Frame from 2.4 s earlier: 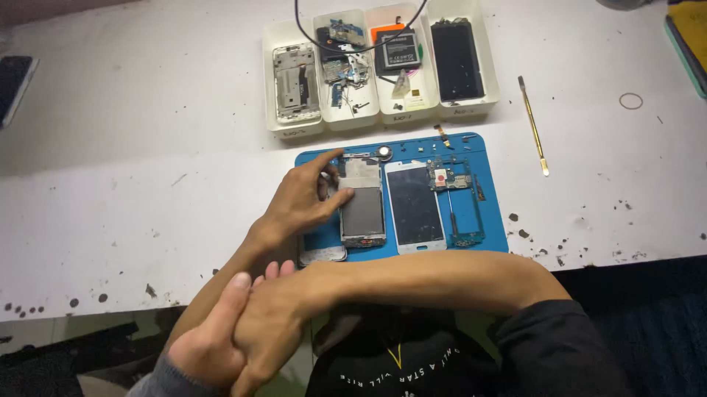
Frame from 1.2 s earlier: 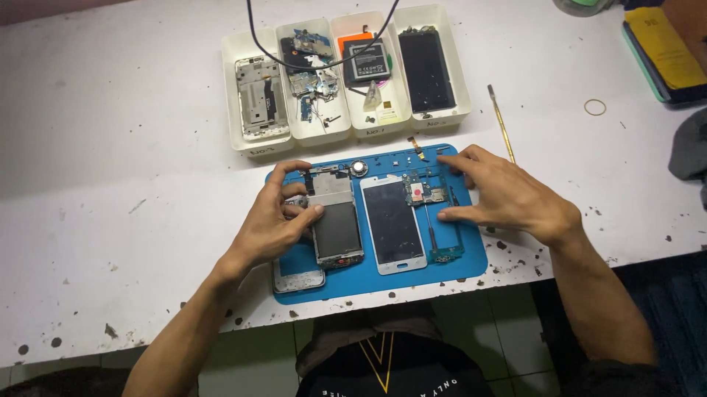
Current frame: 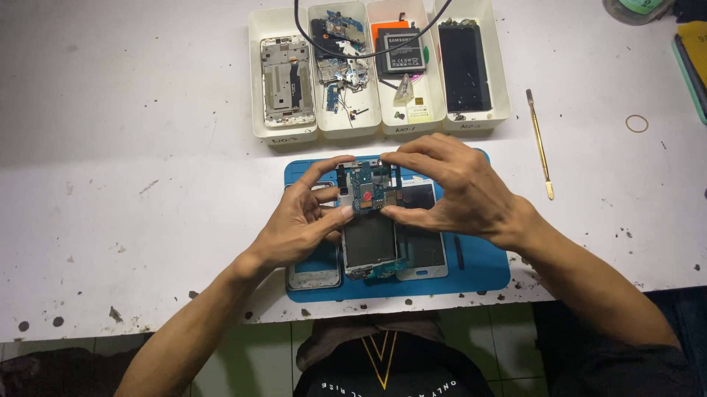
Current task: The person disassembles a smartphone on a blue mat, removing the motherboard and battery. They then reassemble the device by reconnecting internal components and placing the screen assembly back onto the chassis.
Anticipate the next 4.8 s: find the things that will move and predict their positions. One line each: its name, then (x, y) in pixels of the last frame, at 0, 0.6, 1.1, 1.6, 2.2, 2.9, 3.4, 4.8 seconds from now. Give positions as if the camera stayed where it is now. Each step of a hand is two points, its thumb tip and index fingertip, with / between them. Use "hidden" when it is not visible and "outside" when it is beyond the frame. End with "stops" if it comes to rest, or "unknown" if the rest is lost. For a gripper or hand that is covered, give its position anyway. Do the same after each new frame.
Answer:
blue-green phone motherboard: (373, 195) (370, 196) (367, 197) (364, 200) (365, 205) (372, 216) stops
black and silver phone chassis: (367, 222) (370, 224) (369, 225) (365, 225) (366, 229) (371, 237) (373, 243) (371, 244)
left hand: (351, 210)/(354, 161) (353, 213)/(361, 163) (349, 211)/(358, 161) (343, 205)/(353, 170) (348, 206)/(360, 165) (357, 219)/(371, 181) (357, 210)/(370, 194) (357, 211)/(370, 190)
right hand: (387, 212)/(384, 156) (380, 215)/(376, 160) (392, 186)/(381, 159) (390, 191)/(380, 168) (391, 199)/(375, 168) (384, 193)/(373, 186) (382, 201)/(370, 196) (386, 205)/(375, 195)

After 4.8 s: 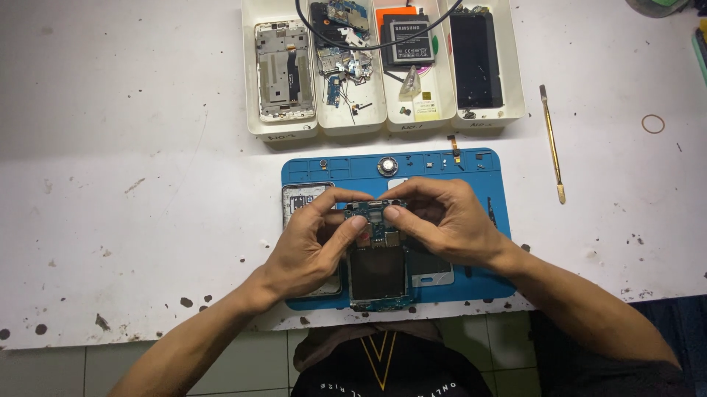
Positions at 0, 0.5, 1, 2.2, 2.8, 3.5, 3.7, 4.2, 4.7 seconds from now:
blue-green phone motherboard: (376, 229) (373, 225) (374, 227) (365, 219) (366, 220) (368, 234) (371, 237) (379, 220) (370, 227)
left hand: (361, 220)/(375, 197) (353, 212)/(367, 189) (356, 216)/(370, 194) (345, 205)/(356, 182) (345, 205)/(356, 187) (354, 213)/(367, 198) (359, 219)/(372, 206) (331, 205)/(352, 171) (266, 218)/(267, 228)
right hand: (393, 213)/(380, 201) (393, 213)/(377, 188) (393, 208)/(378, 189) (387, 207)/(383, 224) (390, 204)/(385, 225) (388, 207)/(383, 225) (391, 209)/(380, 220) (403, 196)/(388, 203) (380, 208)/(373, 191)

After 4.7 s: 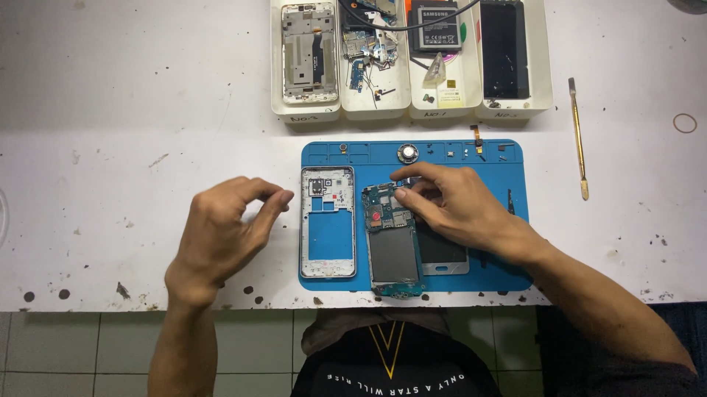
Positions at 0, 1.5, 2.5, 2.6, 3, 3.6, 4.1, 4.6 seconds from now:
blue-green phone motherboard: (388, 211) (428, 195) (426, 173) (419, 169) (408, 169) (403, 173) (403, 178) (407, 186)
black and silver phone chassis: (391, 236) (399, 209) (403, 200) (405, 199) (401, 202) (401, 205) stops
left hand: (287, 194)/(287, 204) (416, 234)/(406, 172) (395, 195)/(391, 122) (390, 197)/(391, 123) (384, 211)/(390, 132) (390, 186)/(396, 132) (390, 178)/(397, 134) (373, 162)/(393, 136)
right hand: (400, 192)/(393, 175) (426, 204)/(405, 141) (445, 157)/(426, 131) (445, 153)/(429, 128) (437, 164)/(426, 142) (430, 166)/(430, 142) (430, 165)/(427, 146) (436, 158)/(427, 155)

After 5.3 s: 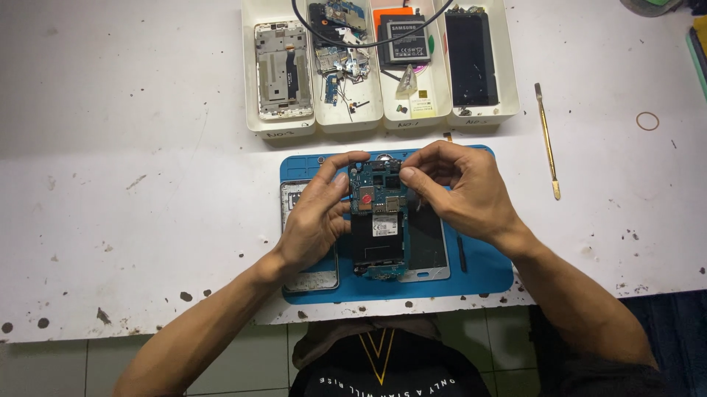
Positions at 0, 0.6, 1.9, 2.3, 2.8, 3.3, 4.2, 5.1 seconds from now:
blue-green phone motherboard: (379, 193) (377, 192) (374, 196) (375, 200) (380, 208) (380, 207) (382, 208) (397, 235)
black and silver phone chassis: (378, 221) (376, 221) (373, 223) (373, 226) (377, 231) (377, 229) (376, 229) (352, 222)
left hand: (340, 180)/(365, 154) (361, 195)/(367, 154) (361, 192)/(372, 160) (360, 193)/(373, 165) (368, 205)/(384, 179) (371, 211)/(380, 174) (370, 218)/(375, 165) (345, 180)/(340, 172)
right hand: (405, 171)/(403, 167) (403, 171)/(402, 165) (404, 182)/(399, 162) (401, 183)/(395, 162) (398, 191)/(391, 175) (396, 187)/(391, 174) (402, 193)/(400, 182) (421, 220)/(414, 203)

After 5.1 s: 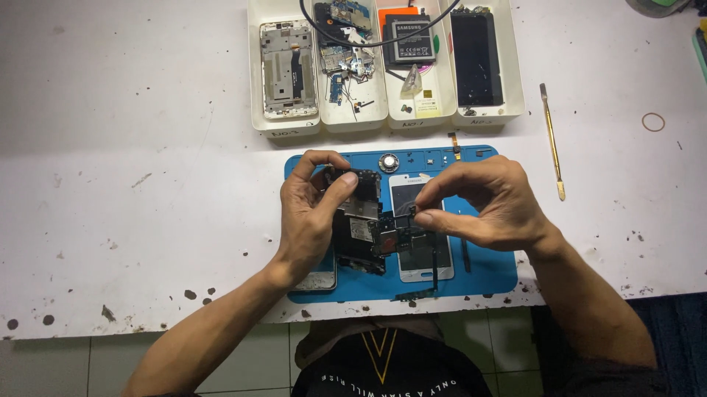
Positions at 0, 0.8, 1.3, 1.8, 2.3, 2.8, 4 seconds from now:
blue-green phone motherboard: (402, 234) (394, 238) (396, 236) (483, 151) (538, 125) (489, 151) (379, 236)
black and silver phone chassis: (357, 221) (355, 225) (357, 218) (351, 222) (322, 241) stops
left hand: (350, 179)/(345, 170) (356, 181)/(347, 176) (342, 178)/(351, 163) (344, 185)/(357, 160) (318, 201)/(333, 187) (314, 204)/(322, 189) (319, 204)/(330, 182)
right hand: (426, 219)/(419, 201) (414, 222)/(404, 205) (415, 215)/(406, 198) (501, 132)/(497, 109) (561, 102)/(555, 76) (511, 135)/(505, 104) (388, 220)/(380, 199)

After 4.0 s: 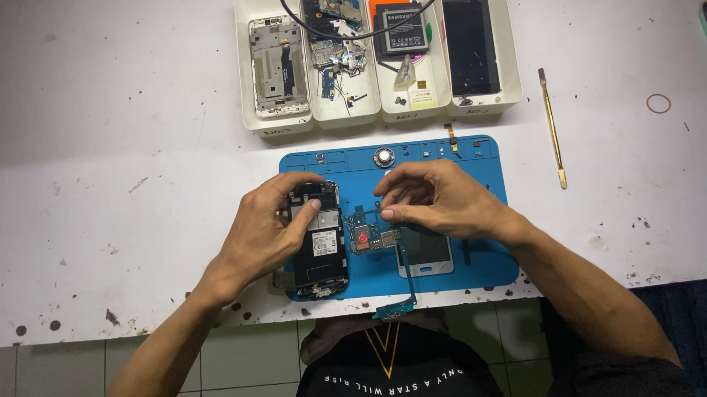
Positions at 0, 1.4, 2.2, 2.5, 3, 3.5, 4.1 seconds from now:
blue-green phone motherboard: (374, 232) (378, 214) (359, 211) stops
black and silver phone chassis: (316, 239) (360, 238) stops
silver phone rear housing: hidden (305, 234) (296, 251) (301, 243) (301, 242) (300, 242) (297, 238)
left hand: (313, 202)/(324, 179) (322, 217)/(335, 168) (329, 302)/(315, 199) (339, 290)/(330, 195) (340, 289)/(324, 199) (339, 291)/(322, 203) (327, 236)/(317, 187)
right hand: (383, 215)/(374, 194) (392, 200)/(386, 180) (371, 201)/(369, 180) (366, 206)/(366, 184) (364, 204)/(357, 181) (360, 200)/(349, 172) (366, 202)/(347, 161)

